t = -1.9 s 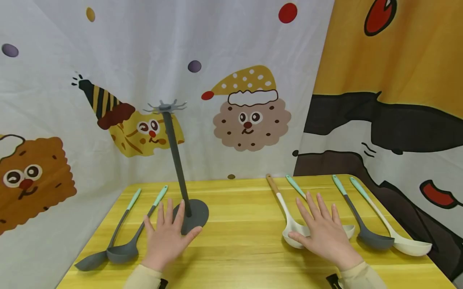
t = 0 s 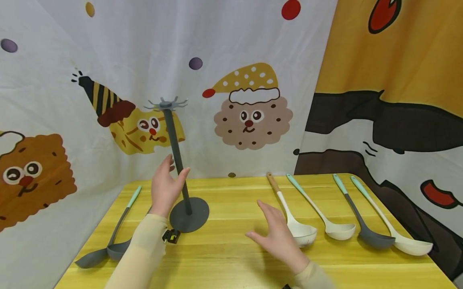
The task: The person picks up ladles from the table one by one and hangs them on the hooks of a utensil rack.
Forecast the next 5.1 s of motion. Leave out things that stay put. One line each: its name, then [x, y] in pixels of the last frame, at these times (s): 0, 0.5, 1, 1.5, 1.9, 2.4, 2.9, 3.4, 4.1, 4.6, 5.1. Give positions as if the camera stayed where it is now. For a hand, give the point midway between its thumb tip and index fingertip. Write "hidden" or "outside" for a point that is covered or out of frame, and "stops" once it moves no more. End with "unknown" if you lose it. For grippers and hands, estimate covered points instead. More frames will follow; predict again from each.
dark grey utensil rack: [179, 167] [179, 166] [180, 167] [179, 167] [181, 167] [190, 167] [205, 169] [220, 170] [246, 171] [249, 173] [250, 173]
left hand: [180, 162] [180, 157] [181, 159] [180, 161] [183, 162] [193, 163] [209, 165] [225, 167] [251, 170] [254, 172] [255, 174]
right hand: [254, 217] [244, 219] [237, 220] [235, 217] [228, 215] [229, 211] [222, 208] [226, 208] [246, 210] stops

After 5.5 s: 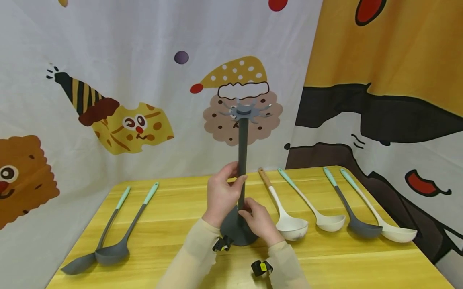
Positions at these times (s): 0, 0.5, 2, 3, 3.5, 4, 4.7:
left hand: [247, 172] [247, 172] [209, 183] [172, 189] [160, 189] [161, 190] [154, 196]

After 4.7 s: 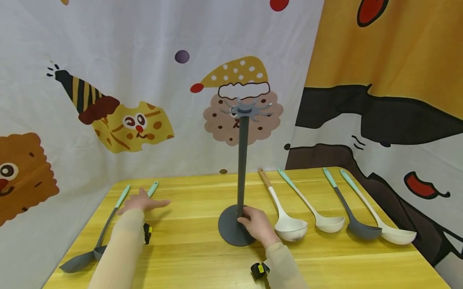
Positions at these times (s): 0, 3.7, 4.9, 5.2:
grey ladle with mint handle: [150, 193] [155, 202] [181, 186] [184, 182]
left hand: [154, 195] [150, 206] [181, 190] [185, 187]

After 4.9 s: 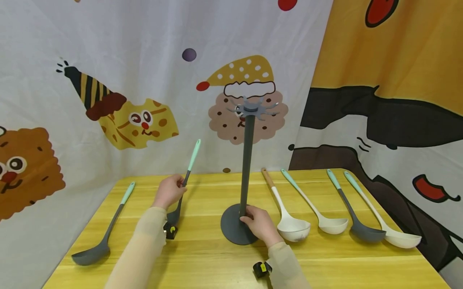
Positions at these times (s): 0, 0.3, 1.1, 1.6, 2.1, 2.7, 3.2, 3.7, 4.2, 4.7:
grey ladle with mint handle: [184, 184] [188, 180] [200, 170] [206, 160] [208, 156] [210, 151] [214, 146] [216, 146] [218, 146] [220, 147]
left hand: [185, 188] [189, 185] [203, 174] [210, 168] [213, 164] [215, 161] [219, 156] [220, 156] stops

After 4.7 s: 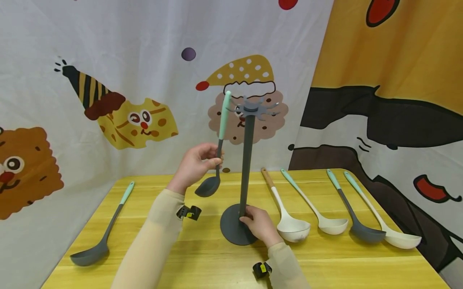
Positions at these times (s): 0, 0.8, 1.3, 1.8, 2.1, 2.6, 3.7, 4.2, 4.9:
grey ladle with mint handle: [220, 147] [222, 149] [225, 152] [228, 152] [228, 152] [228, 152] [234, 153] stops
left hand: [223, 157] [225, 160] [228, 163] [230, 164] [231, 164] [233, 163] [230, 162] [220, 159] [215, 165]

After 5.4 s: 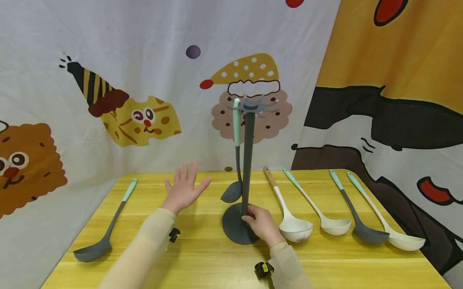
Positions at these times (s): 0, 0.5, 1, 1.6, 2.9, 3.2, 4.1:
left hand: [203, 171] [191, 176] [177, 179] [164, 181] [137, 196] [133, 202] [130, 211]

